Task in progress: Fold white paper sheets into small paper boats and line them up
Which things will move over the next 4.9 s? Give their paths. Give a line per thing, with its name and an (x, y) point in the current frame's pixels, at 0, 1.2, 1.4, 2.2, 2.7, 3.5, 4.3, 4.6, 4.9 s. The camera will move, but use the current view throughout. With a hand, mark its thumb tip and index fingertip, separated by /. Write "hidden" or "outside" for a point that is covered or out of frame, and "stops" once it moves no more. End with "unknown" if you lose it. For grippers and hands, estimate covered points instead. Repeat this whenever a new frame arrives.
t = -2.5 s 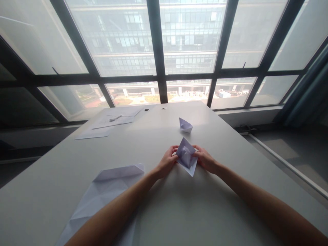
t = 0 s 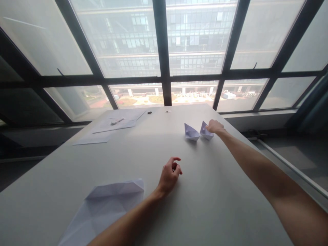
creased white paper sheet: (107, 212) (107, 212) (107, 212) (107, 212) (107, 212) (161, 216) (191, 202) stops
left hand: (180, 166)/(181, 161) (179, 167)/(182, 162) (179, 167)/(182, 162) (169, 156)/(171, 151) (128, 190)/(135, 186) (114, 205)/(120, 198) (180, 201)/(184, 193) (184, 212)/(185, 184) (185, 216)/(186, 184)
right hand: (206, 127)/(209, 125) (194, 133)/(195, 133) (194, 133)/(195, 134) (195, 132)/(200, 140) (145, 197)/(144, 186) (180, 171)/(179, 159) (203, 186)/(198, 177) (201, 192)/(198, 176) (201, 194)/(199, 173)

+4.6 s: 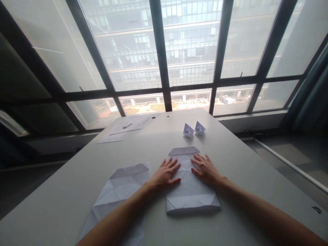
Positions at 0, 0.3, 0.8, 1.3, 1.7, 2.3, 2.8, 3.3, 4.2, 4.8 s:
creased white paper sheet: (189, 179) (189, 180) (189, 180) (189, 178) (189, 178) (188, 177) (186, 173) (189, 166) (186, 159) (185, 166)
right hand: (193, 169)/(191, 160) (193, 170)/(192, 158) (192, 175)/(188, 162) (194, 170)/(190, 158) (194, 172)/(189, 161) (194, 174)/(190, 162) (197, 167)/(194, 167) (201, 155)/(202, 154) (200, 163)/(197, 158) (196, 165)/(195, 165)

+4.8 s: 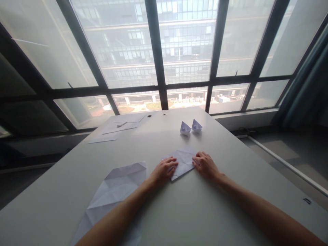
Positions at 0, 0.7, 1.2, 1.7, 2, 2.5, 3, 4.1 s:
creased white paper sheet: (183, 163) (182, 166) (184, 166) (184, 166) (185, 166) (185, 166) (183, 166) (184, 170)
left hand: (175, 168)/(180, 164) (178, 173)/(181, 162) (178, 174)/(181, 163) (177, 171)/(180, 166) (177, 174)/(181, 164) stops
right hand: (193, 162)/(193, 162) (186, 173)/(184, 160) (187, 171)/(185, 156) (189, 168)/(187, 157) (189, 168)/(187, 155) (190, 168)/(187, 157) (191, 174)/(184, 165) (191, 170)/(185, 161)

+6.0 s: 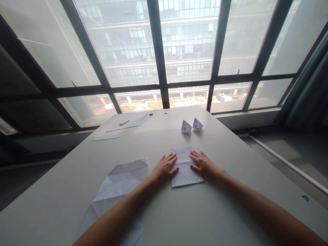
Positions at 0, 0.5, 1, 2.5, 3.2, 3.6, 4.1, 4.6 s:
creased white paper sheet: (185, 167) (185, 166) (185, 167) (185, 166) (182, 161) (180, 163) (183, 160) (186, 164)
right hand: (191, 166)/(188, 155) (191, 166)/(188, 155) (191, 166)/(188, 155) (194, 164)/(190, 161) (194, 160)/(194, 145) (193, 161)/(190, 160) (195, 159)/(190, 155) (196, 163)/(187, 155)

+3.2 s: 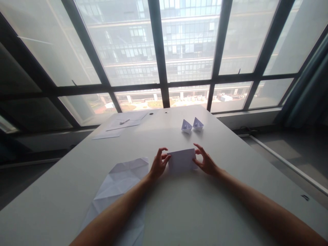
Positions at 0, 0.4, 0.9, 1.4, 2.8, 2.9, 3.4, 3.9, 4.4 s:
left hand: (170, 156)/(169, 151) (169, 153)/(169, 153) (174, 160)/(176, 154) (179, 171)/(186, 164) (181, 170)/(182, 158) (181, 171)/(182, 158) (180, 169)/(179, 156) (180, 169)/(182, 157) unknown
right hand: (194, 159)/(195, 145) (193, 160)/(190, 159) (195, 158)/(190, 154) (196, 162)/(187, 155) (190, 171)/(184, 158) (190, 172)/(184, 160) (189, 170)/(187, 155) (190, 170)/(187, 155) (190, 171)/(185, 158)

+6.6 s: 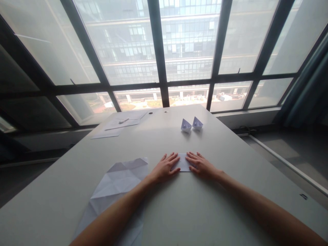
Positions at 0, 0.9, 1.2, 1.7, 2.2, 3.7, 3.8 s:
left hand: (180, 170)/(181, 157) (181, 172)/(181, 157) (178, 165)/(180, 158) (180, 172)/(180, 159) (180, 170)/(180, 160) (178, 164)/(180, 166) (176, 162)/(178, 164)
right hand: (190, 167)/(185, 158) (189, 168)/(185, 156) (189, 166)/(188, 154) (190, 166)/(187, 155) (188, 170)/(185, 164) (201, 149)/(199, 146) (200, 152)/(197, 151)

